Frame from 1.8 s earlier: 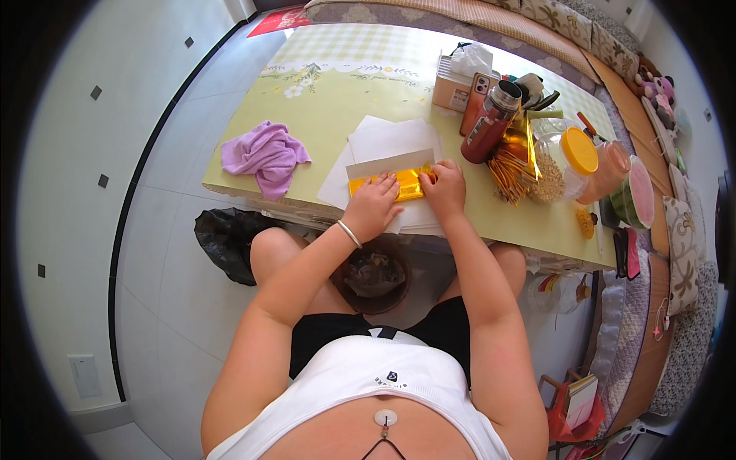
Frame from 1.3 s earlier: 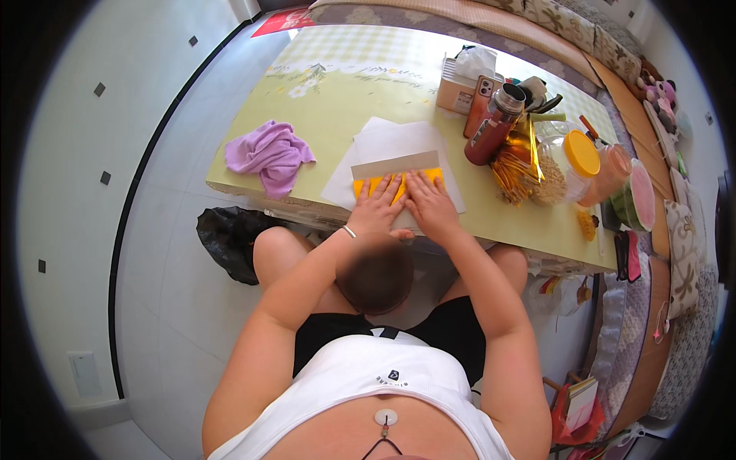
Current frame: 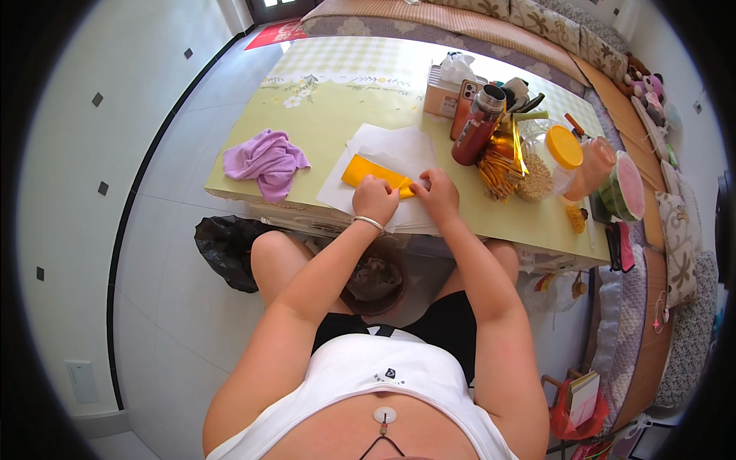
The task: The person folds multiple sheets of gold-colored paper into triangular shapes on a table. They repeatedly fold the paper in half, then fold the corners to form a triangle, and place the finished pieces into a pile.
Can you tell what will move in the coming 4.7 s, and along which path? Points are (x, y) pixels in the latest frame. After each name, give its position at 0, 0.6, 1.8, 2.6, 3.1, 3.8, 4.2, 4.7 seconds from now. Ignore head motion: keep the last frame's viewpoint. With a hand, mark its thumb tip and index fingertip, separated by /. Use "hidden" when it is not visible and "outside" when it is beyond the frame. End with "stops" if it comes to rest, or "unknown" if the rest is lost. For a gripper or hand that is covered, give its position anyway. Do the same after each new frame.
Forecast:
gold foil paper sheet: (378, 176) (376, 173) (390, 189) (392, 187) (395, 185) (394, 194) stops
left hand: (396, 191)/(388, 194) (395, 188)/(387, 194) (361, 197)/(355, 195) (366, 191)/(355, 193) (372, 203)/(368, 200) (379, 187)/(379, 181) (368, 216)/(368, 196) (369, 209)/(367, 192)
right hand: (414, 186)/(421, 181) (391, 222)/(402, 184) (388, 207)/(394, 205) (388, 205)/(383, 188) (388, 205)/(383, 186) (405, 179)/(391, 157) (417, 198)/(414, 174) (419, 196)/(415, 172)

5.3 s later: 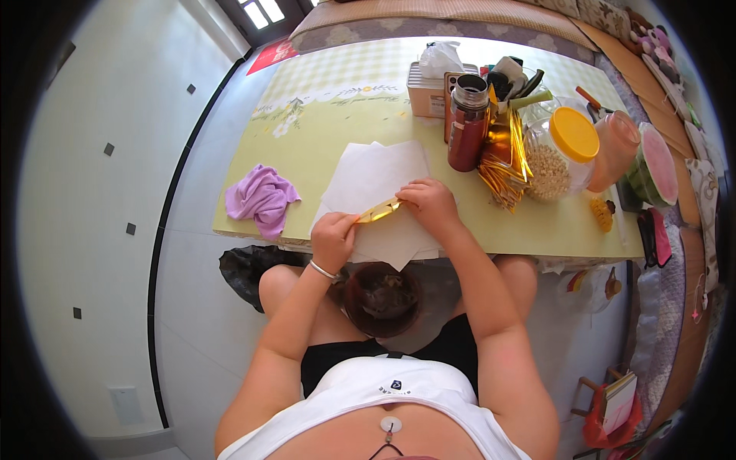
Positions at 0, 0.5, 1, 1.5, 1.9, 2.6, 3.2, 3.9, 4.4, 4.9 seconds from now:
gold foil paper sheet: (378, 210) (387, 188) (385, 191) (384, 179) (380, 181) (387, 187) (417, 186) (388, 241) (400, 227) (413, 212)
bunch of folded gold paper pieces: (505, 160) (505, 160) (505, 160) (505, 160) (505, 160) (505, 160) (505, 160) (502, 149) (501, 145) (496, 157)
left hand: (354, 221)/(356, 217) (359, 198)/(361, 197) (357, 201)/(358, 197) (346, 189)/(344, 187) (342, 189)/(345, 184) (351, 202)/(350, 197) (367, 198)/(366, 190) (347, 241)/(348, 235) (356, 217)/(357, 210) (363, 204)/(364, 195)
right hand: (403, 202)/(398, 193) (411, 188)/(407, 183) (413, 191)/(414, 181) (423, 188)/(424, 183) (420, 186)/(419, 182) (422, 188)/(419, 189) (466, 175)/(461, 164) (493, 100)/(484, 96) (518, 166)/(515, 166) (490, 168)/(492, 160)

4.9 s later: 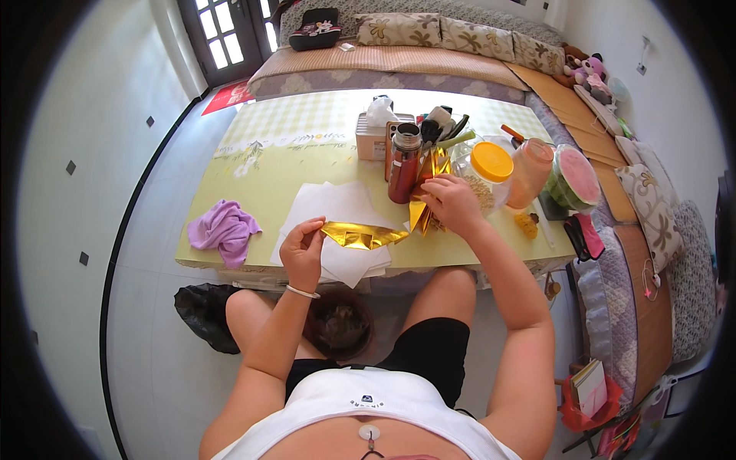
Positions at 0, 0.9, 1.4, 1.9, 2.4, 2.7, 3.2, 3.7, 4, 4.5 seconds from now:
gold foil paper sheet: (362, 236) (382, 245) (396, 203) (369, 222) (383, 202) (393, 203) (397, 208) (397, 202) (393, 199) (393, 206)
bunch of folded gold paper pieces: (429, 190) (413, 199) (419, 191) (414, 193) (409, 199) (416, 202) (415, 206) (403, 211) stops
left hand: (321, 231)/(321, 223) (354, 234)/(354, 222) (379, 221)/(373, 208) (356, 218)/(357, 209) (366, 200)/(372, 196) (375, 198)/(385, 197) (382, 205)/(390, 204) (382, 198)/(382, 195) (378, 196)/(379, 194) (382, 208)/(381, 204)
right hand: (424, 196)/(426, 190) (391, 253)/(393, 240) (385, 215)/(385, 217) (395, 227)/(394, 230) (404, 222)/(425, 211) (402, 217)/(415, 207) (408, 214)/(411, 215) (400, 213)/(399, 211) (403, 208)/(398, 207) (405, 204)/(396, 208)

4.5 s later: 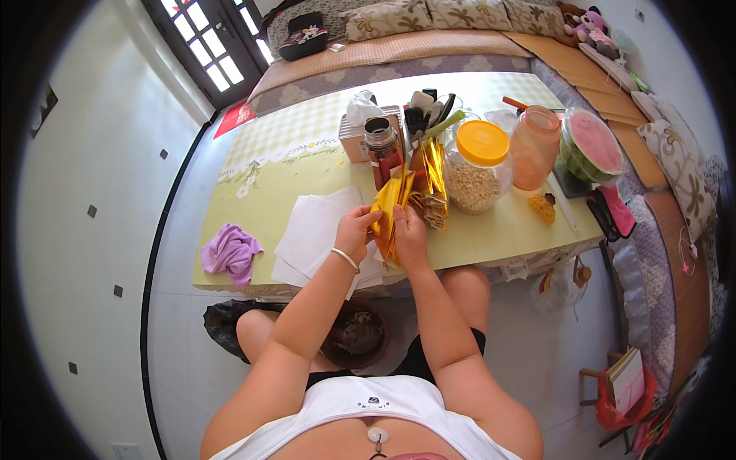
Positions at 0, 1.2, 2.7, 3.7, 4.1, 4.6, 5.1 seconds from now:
gold foil paper sheet: (388, 207) (426, 177) (431, 180) (428, 184) stops
bunch of folded gold paper pieces: (398, 212) (427, 185) (432, 192) stops
left hand: (377, 211)/(377, 207) (410, 173)/(405, 172) (436, 196)/(438, 177) (436, 205)/(437, 181) (409, 194)/(410, 185) (384, 203)/(375, 179) (351, 260)/(333, 232)
right hand: (396, 205)/(390, 209) (449, 195)/(441, 197) (450, 205)/(449, 204) (439, 220)/(439, 215) (442, 212)/(443, 208) (439, 207)/(441, 201) (376, 240)/(374, 224)

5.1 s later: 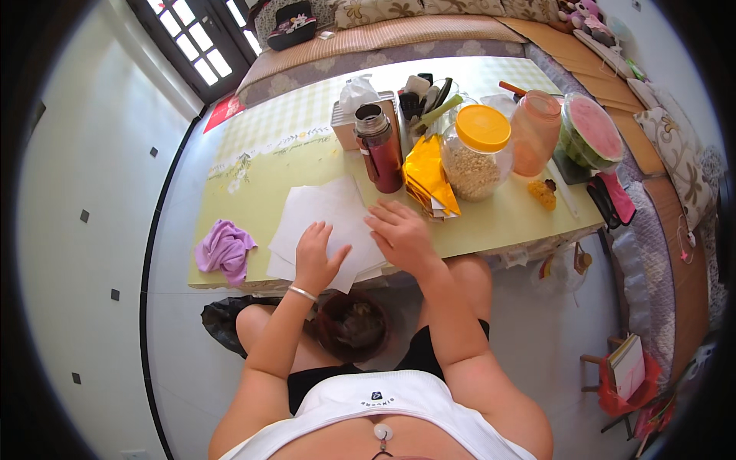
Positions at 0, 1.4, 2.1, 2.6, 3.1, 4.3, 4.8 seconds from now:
gold foil paper sheet: (328, 228) (328, 246) (332, 237) (331, 239) (329, 239) (326, 244) (331, 253)
left hand: (349, 251)/(329, 224) (313, 281)/(317, 266) (302, 264)/(299, 264) (300, 258)/(293, 269) (318, 264)/(313, 246) (300, 257)/(287, 238) (294, 253)/(293, 254)
right hand: (374, 231)/(372, 214) (373, 296)/(356, 239) (364, 241)/(370, 238) (362, 237)/(373, 238) (360, 235)/(371, 236) (346, 258)/(346, 233) (362, 230)/(363, 218)

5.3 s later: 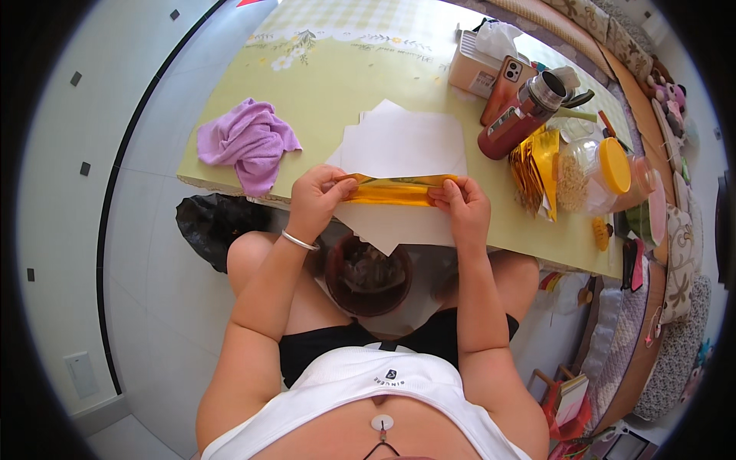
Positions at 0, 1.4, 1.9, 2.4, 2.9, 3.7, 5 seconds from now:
gold foil paper sheet: (396, 191) (405, 206) (408, 204) (410, 206) (415, 206) (416, 208) (407, 204)
left hand: (350, 180)/(349, 182) (363, 194)/(365, 187) (367, 204)/(360, 204) (369, 212)/(362, 204) (373, 209)/(367, 204) (376, 206)/(359, 206) (392, 248)/(363, 200)
right hand: (447, 180)/(442, 184) (461, 191)/(460, 197) (459, 197)/(463, 202) (458, 201)/(468, 206) (461, 199)/(470, 205) (461, 204)/(470, 208) (440, 226)/(453, 192)

